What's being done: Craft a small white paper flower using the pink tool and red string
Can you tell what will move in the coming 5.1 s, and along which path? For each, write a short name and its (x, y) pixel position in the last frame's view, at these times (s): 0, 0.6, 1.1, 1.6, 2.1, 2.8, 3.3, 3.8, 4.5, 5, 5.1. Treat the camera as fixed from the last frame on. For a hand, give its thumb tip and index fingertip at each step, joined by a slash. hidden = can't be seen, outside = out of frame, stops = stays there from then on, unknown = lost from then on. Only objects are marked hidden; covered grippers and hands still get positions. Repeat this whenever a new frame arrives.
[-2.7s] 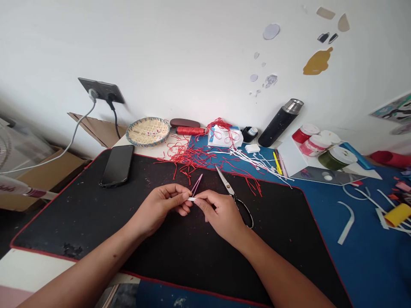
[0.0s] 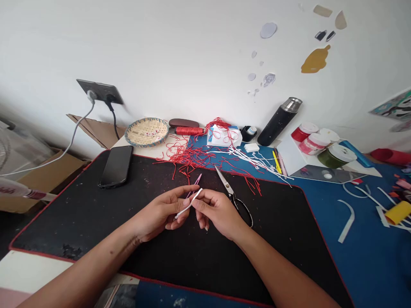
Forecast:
white paper strip: (189, 204) (193, 195) (194, 194) (194, 194) (192, 193) (192, 200) (191, 204) (189, 210) (195, 213) (190, 210) (187, 204)
left hand: (194, 199)/(202, 189) (192, 196)/(190, 193) (193, 195)/(191, 196) (193, 195)/(191, 194) (188, 192)/(187, 192) (191, 194)/(191, 197) (189, 195)/(190, 190) (191, 198)/(194, 195) (194, 201)/(199, 204) (190, 195)/(186, 204) (187, 191)/(186, 200)
right hand: (191, 200)/(189, 204) (196, 193)/(193, 197) (197, 193)/(193, 197) (197, 194)/(195, 198) (198, 192)/(194, 192) (191, 202)/(189, 199) (188, 206)/(184, 204) (186, 211)/(181, 206) (195, 210)/(183, 210) (194, 209)/(184, 204) (194, 206)/(186, 200)

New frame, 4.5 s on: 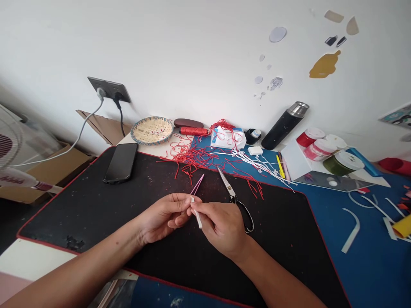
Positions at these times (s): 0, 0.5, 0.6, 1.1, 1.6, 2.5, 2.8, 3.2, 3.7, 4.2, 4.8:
white paper strip: (196, 213) (192, 209) (188, 204) (188, 224) (187, 227) (191, 228) (190, 228) (190, 228) (190, 207) (190, 199) (190, 200)
left hand: (196, 201)/(201, 204) (192, 194)/(188, 204) (189, 190)/(188, 199) (195, 207)/(193, 220) (197, 209)/(196, 220) (197, 209)/(197, 221) (198, 209)/(196, 221) (196, 211)/(196, 222) (192, 194)/(194, 201) (189, 191)/(192, 193) (192, 191)/(194, 199)
right hand: (196, 210)/(185, 209) (195, 209)/(186, 203) (196, 206)/(189, 200) (199, 195)/(189, 197) (195, 200)/(194, 206) (194, 200)/(195, 206) (195, 199)/(192, 204) (195, 197)/(190, 205) (198, 193)/(195, 197) (193, 205)/(188, 197) (194, 204)/(188, 204)

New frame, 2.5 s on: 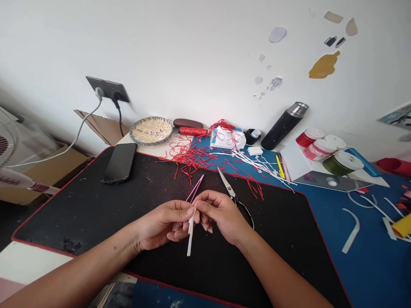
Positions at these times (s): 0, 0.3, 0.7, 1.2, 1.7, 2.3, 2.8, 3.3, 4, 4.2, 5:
white paper strip: (191, 229) (190, 229) (190, 229) (190, 208) (190, 200) (190, 201) (189, 197) stops
left hand: (197, 210)/(197, 222) (198, 210)/(196, 222) (196, 212)/(196, 223) (192, 194)/(194, 202) (189, 191)/(192, 194) (192, 192)/(194, 200) (195, 196)/(192, 207) stops
right hand: (194, 201)/(195, 207) (195, 200)/(192, 205) (195, 198)/(190, 206) (198, 194)/(195, 198) (193, 205)/(188, 198) (194, 204)/(188, 205) (194, 203)/(190, 208) (195, 202)/(193, 207) (195, 201)/(197, 204) stops

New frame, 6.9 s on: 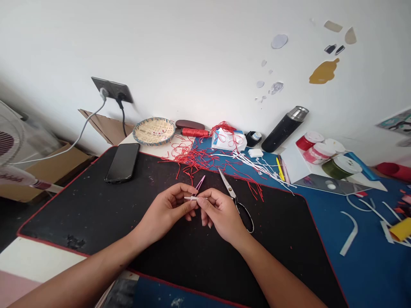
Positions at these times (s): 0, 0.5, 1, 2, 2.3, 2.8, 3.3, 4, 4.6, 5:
left hand: (200, 203)/(197, 198) (200, 200)/(197, 202) (196, 202)/(197, 200) (196, 201)/(199, 200) (194, 201)/(197, 201) (197, 201)/(198, 200) (194, 200)/(196, 202) (196, 199)/(195, 201) (196, 197)/(193, 198) (195, 195)/(191, 196)
right hand: (198, 196)/(197, 203) (196, 197)/(196, 203) (198, 195)/(198, 204) (198, 195)/(198, 204) (198, 196)/(197, 205) (198, 196)/(197, 204) (197, 196)/(196, 203) (198, 196)/(197, 203) (201, 192)/(197, 199) (205, 189)/(200, 192)

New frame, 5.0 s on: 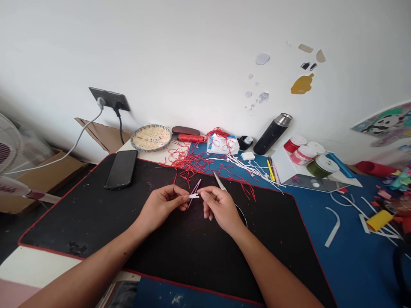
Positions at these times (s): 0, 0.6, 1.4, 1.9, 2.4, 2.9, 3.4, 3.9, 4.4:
right hand: (201, 191)/(197, 194) (198, 196)/(197, 201) (197, 198)/(196, 200) (198, 199)/(195, 203) (199, 196)/(195, 200) (197, 198)/(194, 204) (196, 198)/(194, 204) (193, 205)/(190, 211) (194, 204)/(190, 209)

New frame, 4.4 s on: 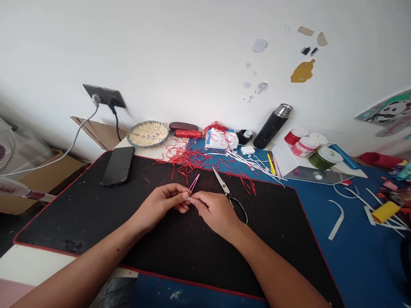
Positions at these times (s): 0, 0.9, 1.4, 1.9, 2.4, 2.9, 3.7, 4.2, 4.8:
white paper strip: (189, 198) (190, 198) (190, 198) (190, 197) (191, 197) (190, 196) (193, 194) (194, 193) (191, 187)
short red string: hidden hidden hidden hidden hidden hidden hidden (244, 181) (229, 179)
left hand: (192, 195)/(191, 196) (192, 200)/(191, 199) (192, 199)/(190, 200) (192, 197)/(190, 199) (191, 197)/(190, 199) (192, 196)/(189, 199) (193, 192)/(189, 198) (194, 190)/(191, 198) (189, 185)/(187, 191)
right hand: (192, 200)/(188, 204) (192, 199)/(188, 204) (191, 201)/(187, 204) (192, 199)/(189, 203) (193, 196)/(191, 203) (193, 195)/(192, 202) (243, 168)/(241, 170) (242, 169)/(240, 173) (229, 167)/(231, 168)

